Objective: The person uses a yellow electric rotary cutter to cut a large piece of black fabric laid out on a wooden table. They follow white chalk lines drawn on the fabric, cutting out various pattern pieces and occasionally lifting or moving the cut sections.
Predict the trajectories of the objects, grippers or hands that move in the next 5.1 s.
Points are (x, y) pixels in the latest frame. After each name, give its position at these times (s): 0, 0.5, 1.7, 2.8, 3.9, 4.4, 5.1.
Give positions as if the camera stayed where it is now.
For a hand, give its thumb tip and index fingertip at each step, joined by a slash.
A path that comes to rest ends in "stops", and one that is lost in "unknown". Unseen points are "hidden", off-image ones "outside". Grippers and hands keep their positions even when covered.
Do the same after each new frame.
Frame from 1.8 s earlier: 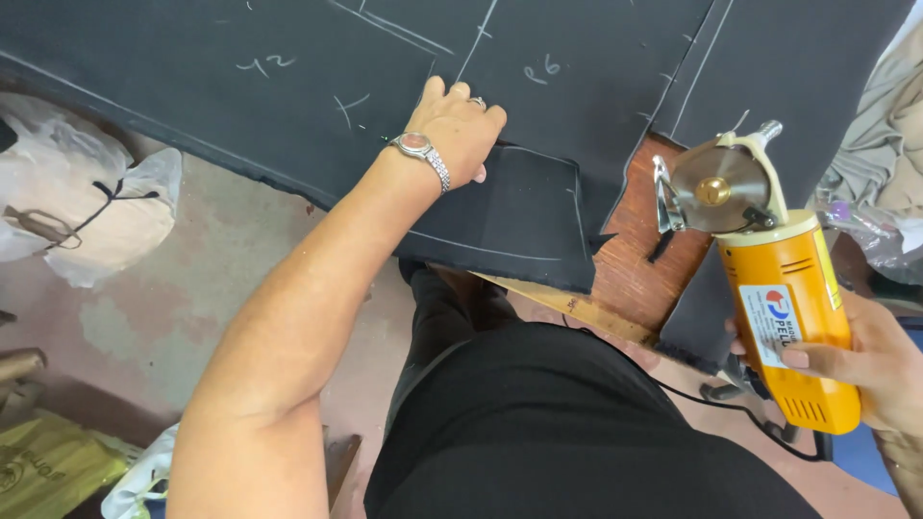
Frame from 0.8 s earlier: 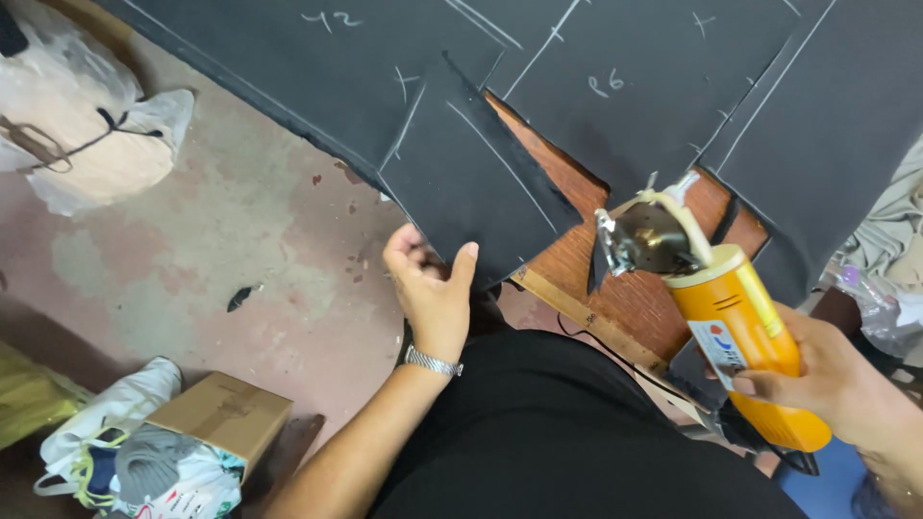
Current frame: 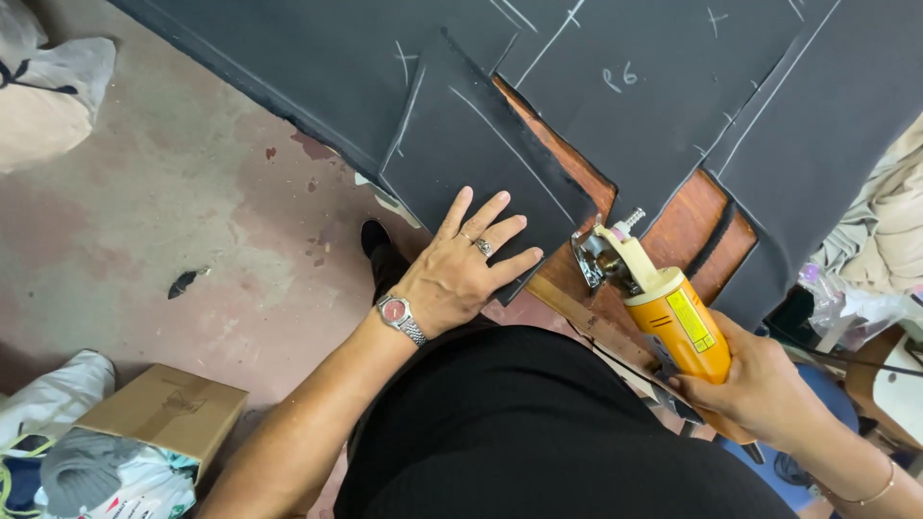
yellow electric rotary cutter: (671, 324) (669, 313) (653, 287) (631, 234) (767, 249) (741, 210) (796, 219)
rectangular black fabric piece: (470, 166) (472, 164) (509, 208) (529, 263) outside outside outside
black fabric scrap strip: hidden hidden hidden (589, 229) (589, 229) (605, 216) (364, 203)
left hand: (481, 253)/(536, 252) (484, 256)/(528, 253) (520, 320)/(549, 316) (510, 373)/(547, 371) outside (536, 142)/(558, 131) (362, 169)/(358, 161)
right hand: (670, 380)/(679, 324) (671, 370)/(678, 298) (654, 346)/(664, 291) (630, 287)/(640, 232) (748, 294)/(731, 259) (714, 247)/(704, 229) (761, 276)/(771, 239)

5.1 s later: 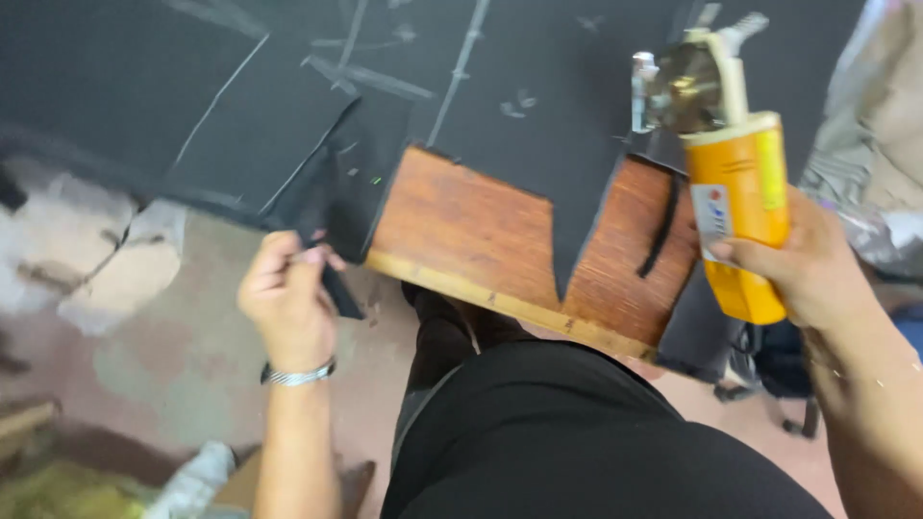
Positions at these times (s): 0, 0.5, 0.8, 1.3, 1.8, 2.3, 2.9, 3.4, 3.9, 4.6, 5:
yellow electric rotary cutter: (733, 187) (726, 238) (731, 262) (745, 327) (874, 429) (871, 349) (882, 368) (804, 372) (678, 384) (788, 211) (738, 195)
black fabric scrap strip: (332, 281) (384, 371) (423, 360) (646, 474) hidden hidden hidden hidden hidden hidden hidden
left hand: (324, 256)/(317, 251) (360, 388)/(365, 376) (413, 372)/(420, 363) (650, 481)/(663, 481) (685, 495)/(678, 480) (482, 240)/(473, 256) (482, 237)/(469, 266) (498, 238)/(484, 263) (454, 274)/(438, 280) (536, 180)/(569, 173) (549, 187)/(591, 177)
right hand: (714, 251)/(721, 211) (716, 293)/(709, 239) unknown

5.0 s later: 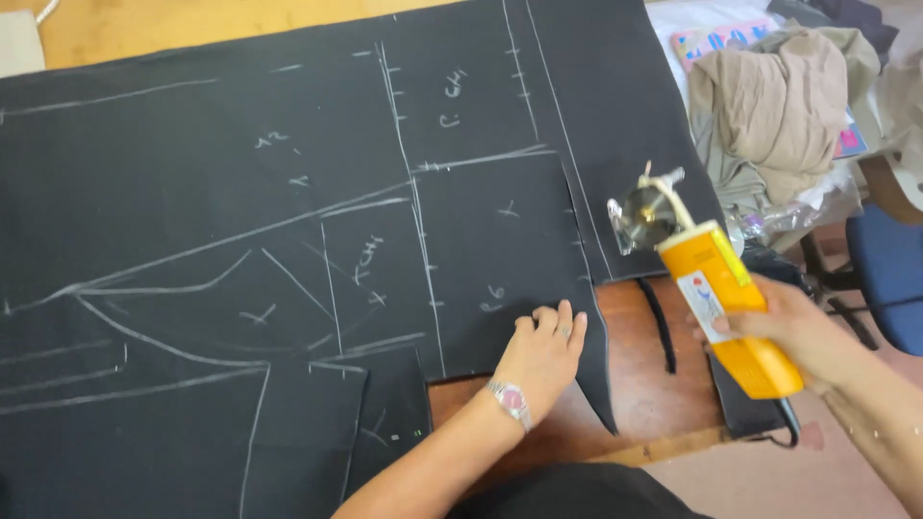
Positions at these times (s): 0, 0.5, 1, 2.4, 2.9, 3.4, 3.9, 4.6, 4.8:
yellow electric rotary cutter: (710, 288) (716, 299) (667, 307) (621, 235) (611, 215) (615, 224) (616, 228) (621, 259) (614, 244)
large chalk-marked black fabric sheet: (361, 238) (361, 238) (384, 225) (375, 220) (373, 216) (373, 216) (373, 216) (390, 229) (392, 234)
left hand: (557, 344)/(582, 315) (560, 314)/(581, 293) (525, 327)/(535, 290) (528, 323)/(557, 305) (529, 326)/(558, 307) (530, 325)/(557, 306) (518, 346)/(552, 306) (474, 316)/(470, 299) (472, 315)/(469, 296)
right hand: (718, 327)/(700, 300) (711, 339)/(701, 317) (669, 343)/(666, 324) (610, 261)/(620, 252) (600, 239)/(609, 231) (601, 245)/(609, 237) (602, 247)/(608, 242) (613, 281)/(615, 268) (603, 261)/(604, 249)

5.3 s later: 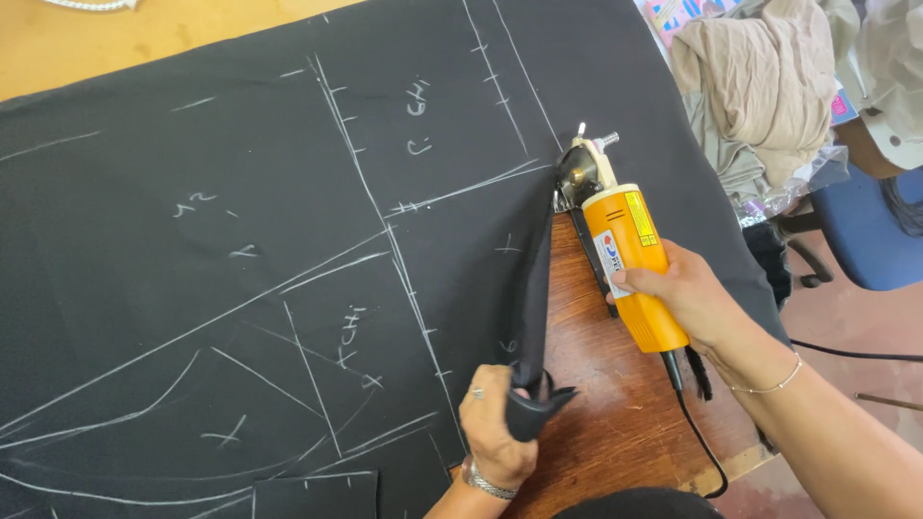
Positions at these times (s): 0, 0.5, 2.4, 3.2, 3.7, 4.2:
yellow electric rotary cutter: (625, 248) (624, 243) hidden (792, 353) (799, 296) (763, 311)
large chalk-marked black fabric sheet: (363, 271) (379, 293) stops
left hand: (520, 402)/(525, 376) (564, 392)/(577, 407) (668, 505)/(657, 485) (672, 490)/(654, 480) (641, 461)/(652, 447) (657, 459)/(654, 456)

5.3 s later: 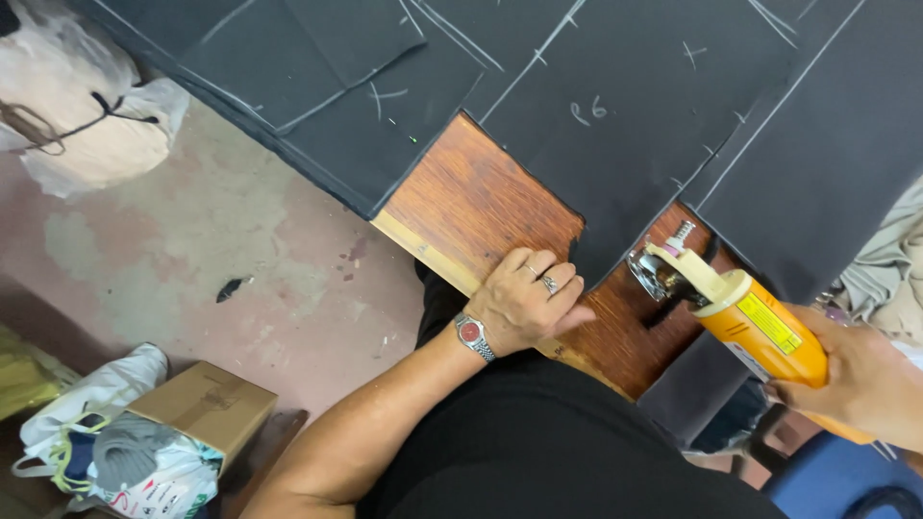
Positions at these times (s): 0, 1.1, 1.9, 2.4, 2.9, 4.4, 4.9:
yellow electric rotary cutter: (750, 324) (752, 320) (748, 315) (732, 301) (708, 279) (653, 349) (572, 340)
small black fabric offcut: hidden hidden hidden hidden (602, 252) (588, 290) (588, 290)
left hand: (601, 303)/(571, 288) (572, 273)/(587, 274) (570, 270)/(587, 274) (571, 270)/(585, 275) (567, 268)/(587, 273) outside outside
right hand: (767, 387)/(770, 309) (769, 383)/(762, 298) (769, 380)/(756, 298) (748, 365)/(739, 288) (725, 342)/(711, 270) (643, 409)/(653, 356) (535, 388)/(568, 347)

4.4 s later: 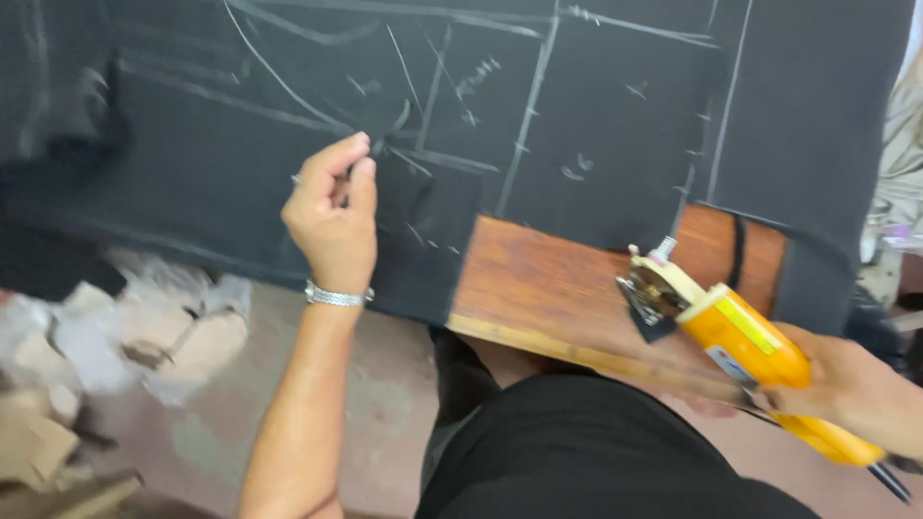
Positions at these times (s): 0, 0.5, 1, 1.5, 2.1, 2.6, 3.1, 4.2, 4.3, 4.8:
yellow electric rotary cutter: (738, 343) (660, 364) (563, 343) (496, 324) (499, 311) (508, 352) (498, 343) (498, 298) (499, 297) (508, 269)
small triangular black fabric piece: (381, 138) (346, 107) (347, 97) stops
left hand: (364, 165)/(364, 151) (305, 113)/(308, 103) (451, 199)/(459, 180) (457, 196)/(471, 179) (470, 188)/(481, 166) (467, 182)/(468, 200) (479, 151)/(487, 166) (467, 166)/(465, 188) stops
right hand: (759, 403)/(741, 349) (648, 421)/(659, 371) (543, 392)/(570, 350) (460, 343)/(512, 338) (457, 327)/(504, 330) (469, 369)/(520, 365) (457, 361)/(504, 357) (456, 310)/(512, 315) (457, 308)/(515, 311) (466, 278)/(516, 288)

